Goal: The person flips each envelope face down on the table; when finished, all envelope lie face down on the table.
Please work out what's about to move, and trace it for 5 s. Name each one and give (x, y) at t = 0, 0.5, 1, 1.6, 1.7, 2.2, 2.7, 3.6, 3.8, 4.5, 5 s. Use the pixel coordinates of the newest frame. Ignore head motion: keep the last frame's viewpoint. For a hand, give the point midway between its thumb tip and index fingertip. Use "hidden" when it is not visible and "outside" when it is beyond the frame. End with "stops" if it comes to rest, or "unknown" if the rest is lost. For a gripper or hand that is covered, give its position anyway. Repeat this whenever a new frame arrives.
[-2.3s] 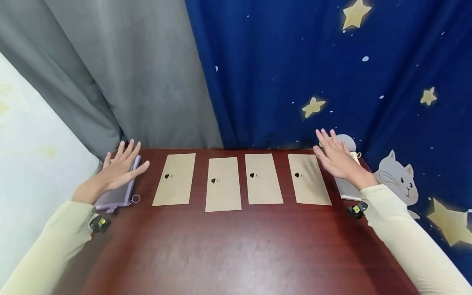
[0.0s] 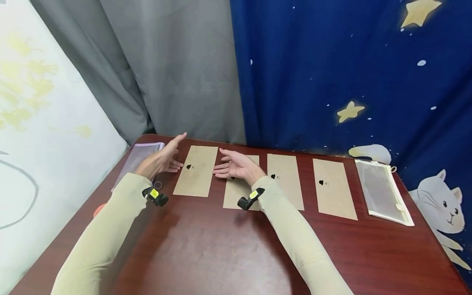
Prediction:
brown paper envelope: (197, 170) (196, 171) (198, 168) (200, 164) (200, 163) (198, 159) (195, 152) (202, 146) (203, 146) (199, 153) (198, 159)
left hand: (176, 142) (178, 147) (180, 147) (180, 154) (180, 153) (181, 150) (180, 144) (189, 151) (192, 156) (179, 156) (177, 158)
right hand: (217, 154) (215, 157) (210, 163) (212, 162) (212, 163) (209, 162) (176, 162) (200, 151) (205, 152) (208, 154) (208, 160)

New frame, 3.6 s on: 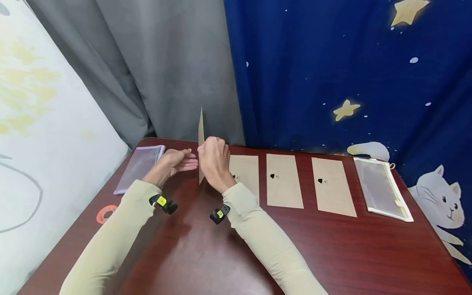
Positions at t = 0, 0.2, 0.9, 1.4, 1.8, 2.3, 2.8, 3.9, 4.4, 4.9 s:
brown paper envelope: (201, 146) (203, 147) (198, 154) (198, 159) (197, 164) (197, 169) stops
left hand: (189, 152) (192, 157) (180, 157) (178, 160) (177, 164) (177, 167) (177, 169) (214, 169) (223, 168) (223, 169)
right hand: (199, 151) (204, 152) (207, 154) (207, 160) (208, 170) (211, 170) (208, 169) (257, 170) stops

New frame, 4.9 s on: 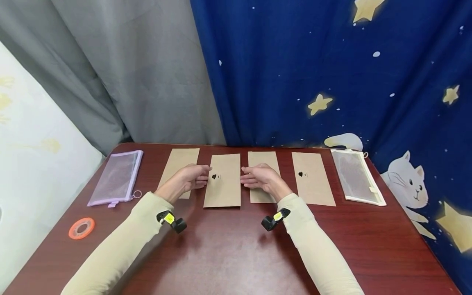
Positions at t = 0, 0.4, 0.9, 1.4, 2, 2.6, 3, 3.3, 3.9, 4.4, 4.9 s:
brown paper envelope: (223, 180) (224, 176) (223, 171) (223, 166) (217, 154) (219, 143) (220, 147) (220, 150) (221, 161) (218, 170) (219, 173)
left hand: (204, 170) (204, 172) (201, 166) (203, 159) (205, 152) (206, 149) (212, 161) (205, 163) (200, 168) (198, 173) (201, 175)
right hand: (238, 171) (235, 173) (236, 171) (235, 166) (207, 169) (217, 156) (218, 154) (224, 153) (232, 159) (229, 170) (234, 174)

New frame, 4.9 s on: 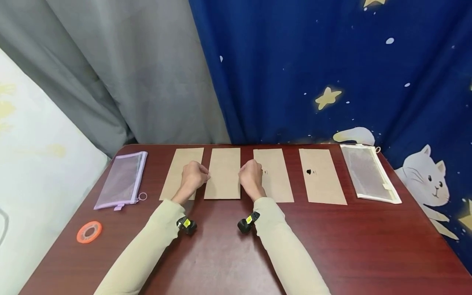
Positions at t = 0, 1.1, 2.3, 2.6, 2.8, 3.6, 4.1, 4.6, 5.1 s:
brown paper envelope: (273, 175) (273, 175) (273, 175) (272, 176) (270, 174) (270, 171) (274, 167) (271, 164) (262, 157)
left hand: (205, 175) (233, 171) (248, 165) (249, 165) (249, 167) (247, 165) (253, 160) (253, 158) (252, 156)
right hand: (239, 174) (274, 167) (290, 168) (287, 169) (285, 170) (283, 172) (287, 169) (273, 165) (258, 171)

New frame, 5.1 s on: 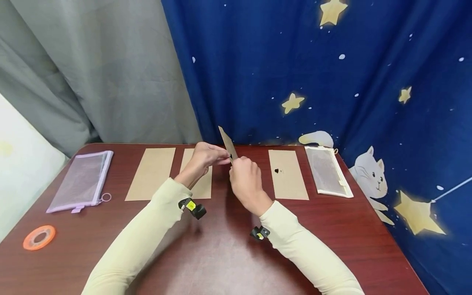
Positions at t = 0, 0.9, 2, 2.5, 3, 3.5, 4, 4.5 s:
brown paper envelope: (233, 155) (239, 149) (244, 169) (242, 172) stops
left hand: (224, 155) (226, 164) (224, 175) (223, 178) (223, 181) (237, 171) (253, 168) (267, 164)
right hand: (229, 168) (243, 155) (256, 170) (253, 173) (255, 174) (266, 171) (288, 172) (303, 168)

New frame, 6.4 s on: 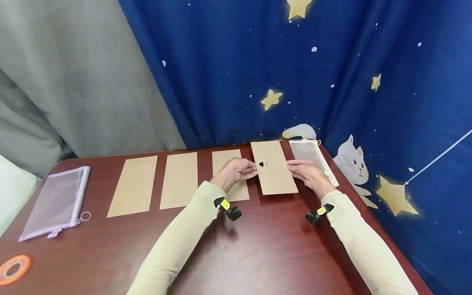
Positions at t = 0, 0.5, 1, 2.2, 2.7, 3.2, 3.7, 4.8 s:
brown paper envelope: (274, 167) (274, 165) (270, 160) (268, 152) (269, 155) (273, 158) (276, 158) (274, 169)
left hand: (251, 165) (256, 158) (255, 153) (257, 163) (260, 168) (259, 171) (257, 170) (253, 177)
right hand: (283, 166) (283, 165) (276, 156) (273, 160) (272, 158) (282, 154) (288, 158) (286, 169)

